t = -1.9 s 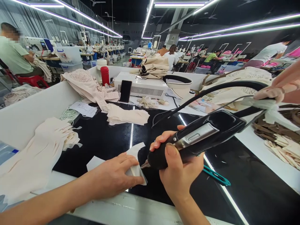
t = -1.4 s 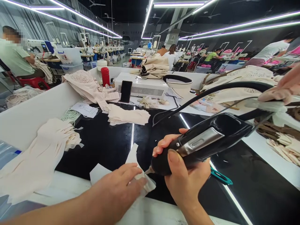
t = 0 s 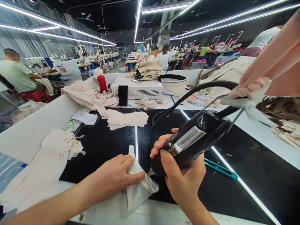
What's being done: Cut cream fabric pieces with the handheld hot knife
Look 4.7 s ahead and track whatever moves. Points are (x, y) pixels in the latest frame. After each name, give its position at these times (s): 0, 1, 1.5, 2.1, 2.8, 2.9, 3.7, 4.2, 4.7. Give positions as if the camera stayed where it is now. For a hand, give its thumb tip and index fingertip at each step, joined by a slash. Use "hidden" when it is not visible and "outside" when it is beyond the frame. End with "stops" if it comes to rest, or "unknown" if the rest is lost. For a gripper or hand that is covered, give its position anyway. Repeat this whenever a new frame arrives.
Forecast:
black handheld hot knife: (187, 142) (179, 136) (173, 128) (166, 122) (172, 119) (178, 118) (189, 116) stops
teal thread snips: (218, 168) (218, 168) (218, 168) (218, 168) (218, 168) (218, 168) (199, 159) (218, 168) (176, 192)
cream fabric piece: (138, 185) (140, 184) (141, 183) (142, 184) (140, 184) (137, 183) (133, 181) (131, 181) (138, 194)
left hand: (126, 172)/(143, 174) (131, 175)/(145, 174) (133, 175)/(145, 174) (134, 175)/(147, 173) (123, 170)/(142, 166) (122, 164)/(138, 160) (135, 169)/(137, 168) (138, 172)/(134, 167) (155, 189)/(151, 185)
right hand: (156, 147)/(172, 137) (152, 137)/(162, 133) (148, 132)/(159, 126) (143, 126)/(154, 122) (148, 124)/(162, 120) (153, 125)/(166, 119) (201, 163)/(191, 155) (216, 171)/(215, 177) (180, 194)/(161, 181)

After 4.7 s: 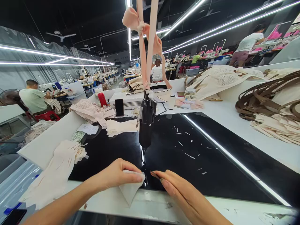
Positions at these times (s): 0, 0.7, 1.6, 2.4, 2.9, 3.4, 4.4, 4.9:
teal thread snips: (157, 176) (148, 185) (146, 184) (145, 185) (171, 163) (176, 158) stops
cream fabric piece: (131, 186) (133, 191) (134, 193) (134, 194) (131, 187) (134, 179) (122, 188) (122, 180)
left hand: (144, 179)/(143, 180) (143, 188)/(144, 188) (141, 188)/(143, 192) (144, 191)/(146, 197) (145, 171)/(146, 174) (143, 161)/(143, 167) (117, 166)/(119, 179) (116, 169)/(114, 175)
right hand: (162, 180)/(150, 173) (150, 184)/(143, 190) (149, 184)/(140, 185) (147, 184)/(145, 195) (173, 166)/(170, 161) (138, 179)/(130, 170) (116, 202)/(121, 197) (116, 193)/(122, 187)

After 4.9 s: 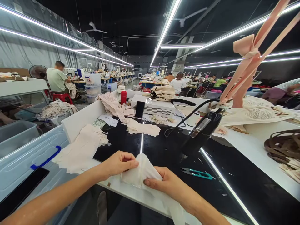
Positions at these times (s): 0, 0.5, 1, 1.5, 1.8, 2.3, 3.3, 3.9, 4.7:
cream fabric piece: (145, 175) (144, 163) (139, 161) (139, 162) (139, 163) (139, 162) (143, 141) (144, 127) (146, 125)
left hand: (143, 164)/(135, 169) (135, 153)/(132, 158) (122, 152)/(129, 155) (132, 176)/(136, 154) (133, 176)/(133, 150) (131, 174)/(129, 145) (132, 133)/(126, 139) (135, 121)/(133, 120) (93, 127)/(90, 125)
right hand: (143, 184)/(142, 181) (146, 166)/(149, 171) (153, 171)/(149, 169) (147, 173)/(143, 167) (148, 177)/(145, 165) (149, 177)/(145, 167) (152, 142)/(152, 147) (150, 123)/(152, 122) (140, 137)/(138, 138)

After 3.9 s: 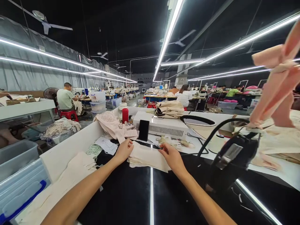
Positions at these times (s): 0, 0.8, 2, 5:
black handheld hot knife: (232, 162) (232, 162) (232, 162) (261, 192)
cream fabric piece: hidden (69, 188) outside outside
left hand: (137, 145)/(134, 143) (85, 155)/(83, 152) (122, 188)/(122, 210) outside
right hand: (157, 148)/(158, 146) (143, 172)/(141, 171) (135, 214)/(134, 198) outside/(237, 183)

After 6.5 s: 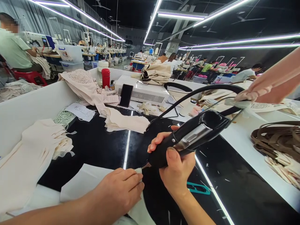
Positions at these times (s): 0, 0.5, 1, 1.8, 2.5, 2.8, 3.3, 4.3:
black handheld hot knife: (187, 140) (187, 140) (186, 140) (186, 139) (179, 140) (177, 139) (220, 152) (225, 165)
cream fabric piece: (101, 184) (100, 184) (99, 183) (99, 183) (99, 183) (99, 183) (95, 175) (97, 175)
left hand: (142, 191)/(143, 184) (138, 189)/(142, 184) (137, 189)/(142, 183) (137, 187)/(141, 183) (142, 187)/(141, 183) (141, 188)/(140, 184) (130, 167)/(133, 162) (143, 205)/(146, 185)
right hand: (167, 143)/(170, 135) (165, 142)/(172, 129) (165, 144)/(169, 132) (165, 143)/(168, 133) (159, 145)/(163, 131) (155, 142)/(160, 135) (182, 154)/(190, 138) (188, 166)/(195, 149)

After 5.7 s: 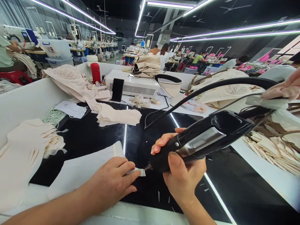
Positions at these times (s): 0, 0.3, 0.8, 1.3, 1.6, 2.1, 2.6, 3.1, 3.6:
black handheld hot knife: (199, 142) (208, 145) (209, 149) (216, 150) (212, 148) (191, 135) (196, 137) (204, 143) (194, 146)
left hand: (136, 191)/(140, 173) (136, 190)/(140, 173) (137, 186)/(139, 175) (136, 183)/(136, 173) (136, 184)/(134, 175) (138, 187)/(135, 176) (136, 187)/(133, 178) (136, 185)/(134, 181) (135, 187)/(134, 176)
right hand: (168, 146)/(177, 132) (174, 149)/(181, 134) (173, 152)/(182, 137) (177, 156)/(185, 139) (177, 150)/(184, 135) (161, 140)/(170, 127) (164, 140)/(173, 129) (171, 148)/(178, 133) (162, 151)/(172, 134)

